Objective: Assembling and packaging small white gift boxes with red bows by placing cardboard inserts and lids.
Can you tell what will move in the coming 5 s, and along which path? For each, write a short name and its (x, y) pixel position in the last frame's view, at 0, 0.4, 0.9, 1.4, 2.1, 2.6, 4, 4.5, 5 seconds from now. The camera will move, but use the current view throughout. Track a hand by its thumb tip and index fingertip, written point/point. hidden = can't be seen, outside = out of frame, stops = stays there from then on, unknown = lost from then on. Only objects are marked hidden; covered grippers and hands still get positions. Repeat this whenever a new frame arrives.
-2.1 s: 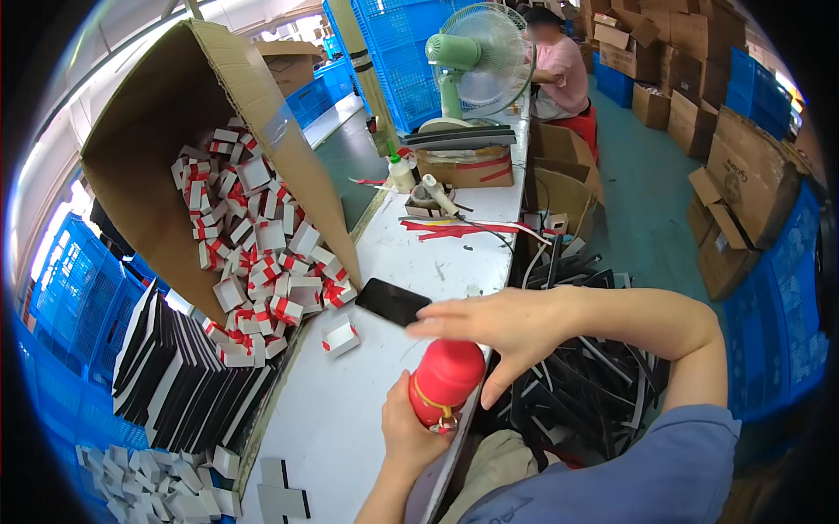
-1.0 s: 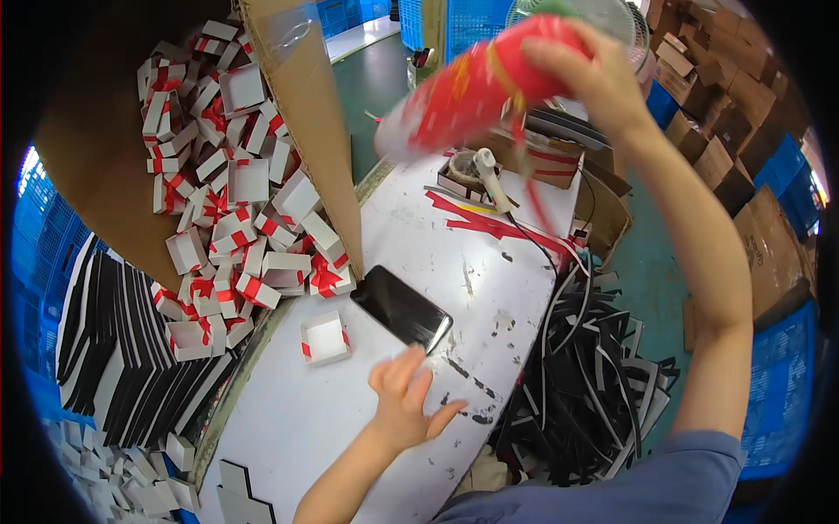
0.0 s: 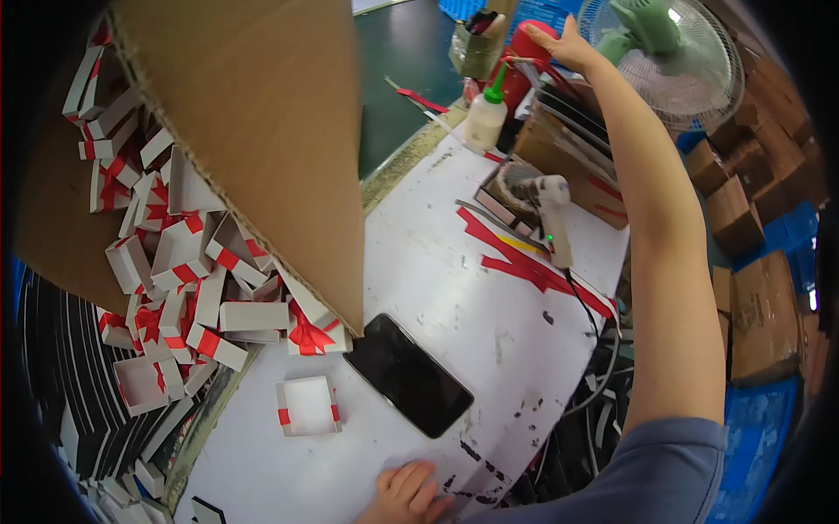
small brown carton with red tape: (574, 164) (578, 169) (570, 176) (568, 213) stops
white lid with red bow: (308, 406) (308, 406) (308, 406) (308, 406) (308, 406) (308, 406) (286, 445) outside outside
grey foam square: hidden hidden hidden outside outside (254, 508) outside hidden hidden
short grey foam strip: outside outside outside outside outside outside outside outside (267, 512)
left hand: (445, 499)/(436, 474) (438, 488)/(428, 465) (438, 476)/(431, 455) (434, 517)/(427, 513) unknown
right hand: (529, 30)/(568, 15) (622, 145)/(624, 160) (596, 132)/(615, 169) (388, 408)/(333, 396) outside (277, 508)/(252, 513) (318, 435)/(307, 430) outside (285, 511)/(259, 496)

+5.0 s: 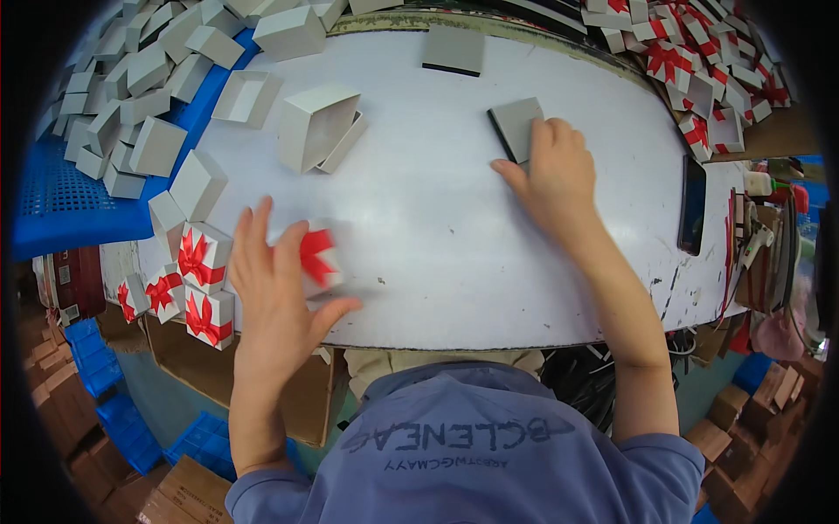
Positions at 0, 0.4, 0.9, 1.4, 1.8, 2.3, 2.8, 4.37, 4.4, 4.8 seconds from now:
white lid with red bow: (315, 259) (246, 270) stops
white lid with red bow: hidden hidden hidden (552, 128) (443, 204) (427, 247) (432, 249) (268, 230) stops
white lid with red bow: hidden hidden hidden hidden (559, 117) (559, 117) (559, 117) (429, 213) (429, 214) (308, 219)
white box base: (316, 126) (353, 139) (429, 242) (423, 242) (411, 252) (425, 263) (427, 265) hidden hidden hidden
white box base: (343, 141) (343, 141) (343, 141) (343, 141) (343, 141) (343, 141) (343, 141) (428, 231) (428, 233) hidden
short grey foam strip: (523, 138) (482, 166) (428, 240) (422, 242) (411, 255) hidden hidden hidden hidden hidden
left hand: (345, 294)/(307, 228) (377, 193)/(327, 107) (424, 298)/(452, 252) (421, 283)/(421, 237) (427, 284)/(401, 218) (415, 270)/(419, 200) (431, 283)/(428, 205) (438, 256)/(425, 165) (438, 256)/(430, 165) (327, 252)/(292, 189)
right hand: (519, 160)/(532, 123) (509, 207)/(495, 172) (589, 139)/(606, 96) (570, 152)/(566, 127) (452, 254)/(453, 180) (431, 289)/(422, 236) (452, 289)/(421, 245) (437, 185)/(436, 166) (440, 191)/(438, 170) (453, 74)/(454, 41)

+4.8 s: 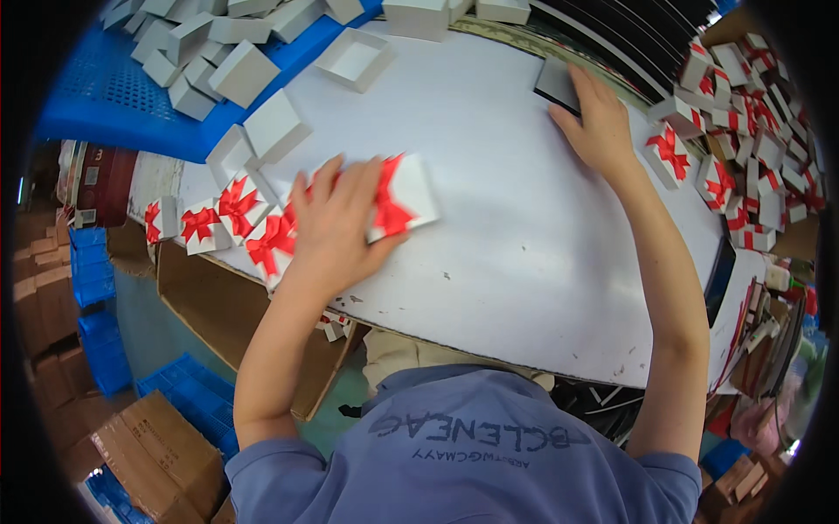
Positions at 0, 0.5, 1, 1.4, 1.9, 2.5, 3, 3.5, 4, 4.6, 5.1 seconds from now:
white lid with red bow: (397, 196) (281, 255) (281, 255) (281, 255) (281, 255) (281, 255) hidden hidden hidden hidden hidden
white lid with red bow: (669, 155) (669, 155) (669, 155) (668, 148) (595, 146) (492, 238) (200, 209) stops
white lid with red bow: (676, 117) (676, 117) (676, 117) (676, 117) (676, 117) (676, 117) (676, 117) (676, 117) (676, 117) (676, 117) (492, 218)
white box base: (232, 155) (228, 165) (480, 229) (467, 239) (506, 224) (493, 250) hidden hidden hidden hidden hidden
white box base: (416, 16) (416, 16) (416, 16) (416, 16) (416, 16) (416, 16) (416, 16) (404, 31) (461, 229) (483, 235) (474, 250)
grey foam square: (560, 84) (527, 142) (478, 227) (461, 239) (499, 227) hidden hidden hidden hidden hidden hidden
grey foam strip: hidden hidden hidden hidden hidden hidden hidden outside (474, 126) (486, 132) (486, 132)
black foam strip: hidden hidden hidden hidden hidden hidden hidden outside (634, 133) stops
grey foam square: hidden hidden hidden hidden hidden hidden hidden hidden (513, 111) (481, 234) (469, 256)
grey foam square: hidden hidden hidden hidden hidden hidden hidden hidden (564, 108) (580, 129) (580, 129)
left hand: (394, 234)/(382, 163) (235, 180)/(228, 174) (483, 273)/(467, 204) (443, 289)/(474, 255) (484, 263)/(478, 176) (470, 270)/(483, 198) (391, 139)/(380, 60) (410, 45)/(395, 9) (445, 265)/(440, 219) (475, 287)/(510, 240) (470, 296)/(446, 200)
right hand: (554, 107)/(563, 78) (530, 170)/(536, 142) (499, 275)/(480, 254) (662, 187)/(672, 166) (578, 187)/(598, 132) (532, 257)/(523, 193) outside outside (536, 148)/(515, 100) (584, 173)/(586, 146) (495, 268)/(478, 223)

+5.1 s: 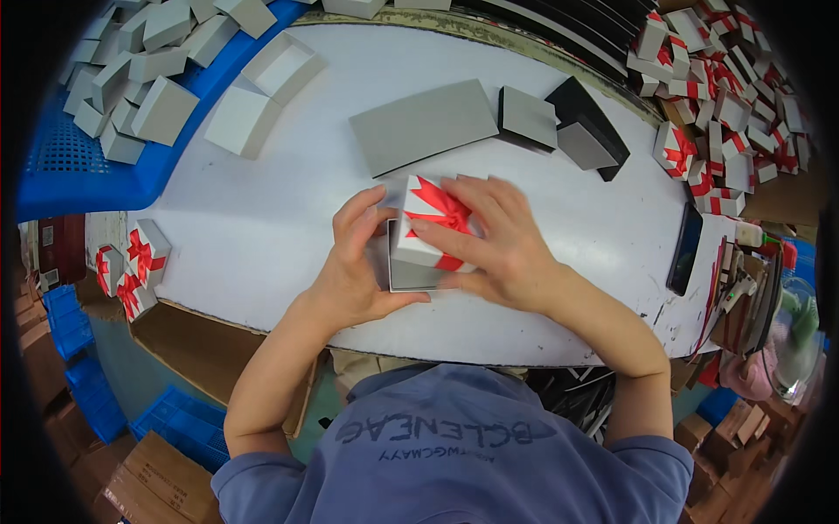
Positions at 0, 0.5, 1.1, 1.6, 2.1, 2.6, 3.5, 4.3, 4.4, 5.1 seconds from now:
white lid with red bow: (437, 223) (440, 261) (234, 257) (234, 257) (234, 257) (234, 257) (234, 257) hidden hidden hidden
white lid with red bow: (675, 151) (675, 151) (675, 151) (675, 151) (679, 150) (451, 269) (215, 203) stops
white lid with red bow: hidden hidden hidden hidden hidden hidden hidden (523, 212) (492, 209) (441, 219)
white box base: (419, 259) (434, 281) hidden hidden hidden hidden hidden hidden hidden hidden
white box base: (243, 121) (243, 121) (242, 123) (436, 253) (438, 260) (448, 284) hidden hidden hidden hidden
white box base: (282, 68) (282, 68) (282, 68) (282, 68) (282, 68) (282, 68) (443, 234) (442, 251) (442, 247) hidden
black foam strip: (589, 124) (589, 124) (574, 113) (594, 126) stops
grey foam square: (527, 118) (527, 118) (517, 179) (508, 222) (521, 199) (521, 199) (486, 227) (443, 254) (444, 250) hidden
grey foam square: (585, 145) (585, 145) (590, 110) (439, 250) (439, 260) hidden hidden hidden hidden hidden
left hand: (426, 302)/(383, 211) (423, 299)/(439, 219) (271, 145)/(216, 77) (430, 297)/(463, 256) (430, 305)/(461, 284) (438, 291)/(469, 230) (434, 270)/(428, 180) (413, 272)/(445, 241) (417, 264)/(438, 201) (426, 258)/(409, 166)
right hand: (447, 272)/(423, 229) (447, 293)/(428, 253) (585, 140)/(589, 108) (490, 296)/(469, 266) (673, 170)/(692, 137) (470, 311)/(464, 251) (496, 287)/(479, 272) (537, 197)/(526, 185) (507, 196)/(498, 191) (452, 274)/(494, 186)

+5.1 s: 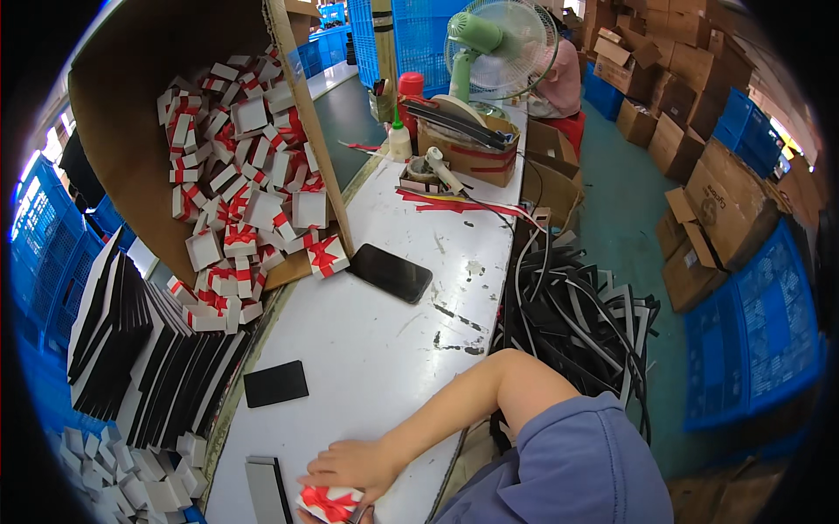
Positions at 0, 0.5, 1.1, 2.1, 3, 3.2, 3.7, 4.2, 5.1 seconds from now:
white lid with red bow: (330, 502) (353, 503) (353, 500) (348, 497) (346, 504) (354, 506) outside outside outside
left hand: (367, 507)/(296, 507) (375, 505)/(317, 486) (372, 508)/(319, 487) (354, 506)/(311, 484) (358, 517)/(312, 500) (364, 517)/(319, 501) outside outside outside
right hand: (370, 504)/(304, 477) (390, 501)/(334, 489) (384, 502)/(331, 486) (368, 504)/(320, 483) (371, 507)/(328, 487) (379, 508)/(336, 487) (390, 484)/(359, 473) (326, 489)/(291, 485) (281, 489)/(266, 501)

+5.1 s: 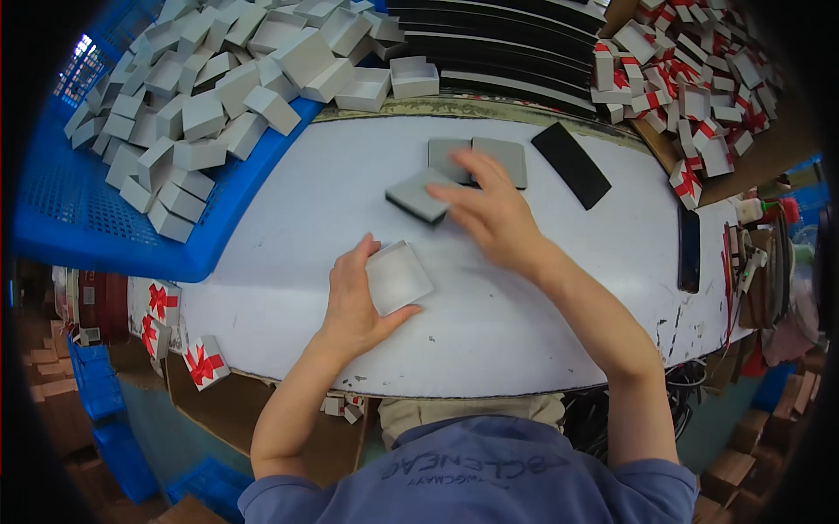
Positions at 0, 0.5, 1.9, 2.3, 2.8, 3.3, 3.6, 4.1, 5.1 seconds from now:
white lid with red bow: hidden hidden (459, 255) (442, 283) (244, 251) stops
white lid with red bow: hidden hidden (595, 245) (595, 245) (595, 245) (595, 245) (586, 252) (473, 284) (337, 290)
white box base: (397, 276) (447, 304) (431, 283) (436, 297) hidden hidden hidden hidden hidden
white box base: (363, 89) (363, 89) (363, 89) (363, 89) (354, 89) (460, 278) (429, 272) (466, 295) hidden
white box base: (414, 77) (414, 77) (414, 77) (414, 77) (414, 77) (414, 77) (414, 77) (414, 77) (403, 191)
grey foam strip: (477, 162) (477, 162) (477, 162) (477, 162) (477, 162) (477, 162) (477, 162) (477, 162) (512, 187)
grey foam square: (422, 195) (447, 304) (430, 284) hidden hidden hidden hidden hidden hidden
grey foam square: hidden (491, 163) (491, 163) (491, 163) (494, 162) (464, 276) (428, 272) hidden hidden
left hand: (414, 310)/(381, 243) (445, 347)/(467, 314) (446, 313)/(409, 233) (442, 315)/(441, 237) (372, 116)/(344, 97) (453, 327)/(465, 261) (415, 319)/(439, 292) (463, 316)/(482, 245) (389, 222)/(374, 175)
right hand: (455, 212)/(428, 199) (612, 81)/(621, 64) (457, 295)/(457, 238) (447, 321)/(434, 265) (494, 187)/(491, 170) (475, 324)/(466, 307) (558, 294)/(572, 279) (483, 267)/(481, 244) (494, 258)/(477, 253)

